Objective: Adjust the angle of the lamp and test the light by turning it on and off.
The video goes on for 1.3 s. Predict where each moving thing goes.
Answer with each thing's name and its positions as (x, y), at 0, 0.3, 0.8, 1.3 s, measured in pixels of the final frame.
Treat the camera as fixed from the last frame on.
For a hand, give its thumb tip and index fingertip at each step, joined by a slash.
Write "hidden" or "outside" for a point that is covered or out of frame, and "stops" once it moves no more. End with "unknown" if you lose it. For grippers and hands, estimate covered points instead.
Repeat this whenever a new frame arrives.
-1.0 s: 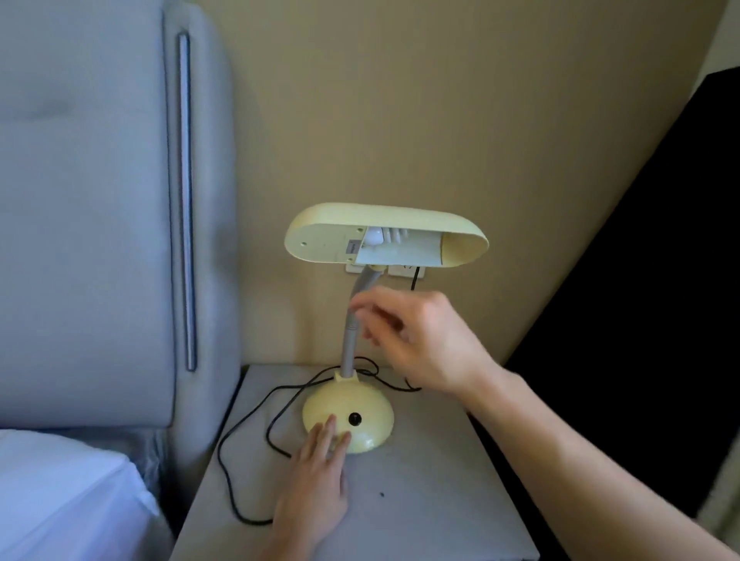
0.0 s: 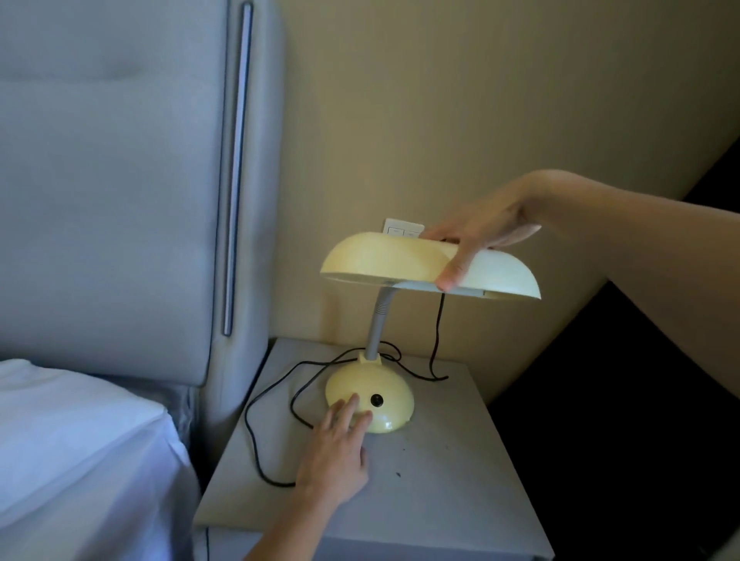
pale yellow desk lamp: (428, 266) (424, 284) (408, 343) (412, 341)
right hand: (444, 297)/(417, 273) (435, 317)/(420, 289) (413, 388)/(396, 323) (412, 369)/(397, 301)

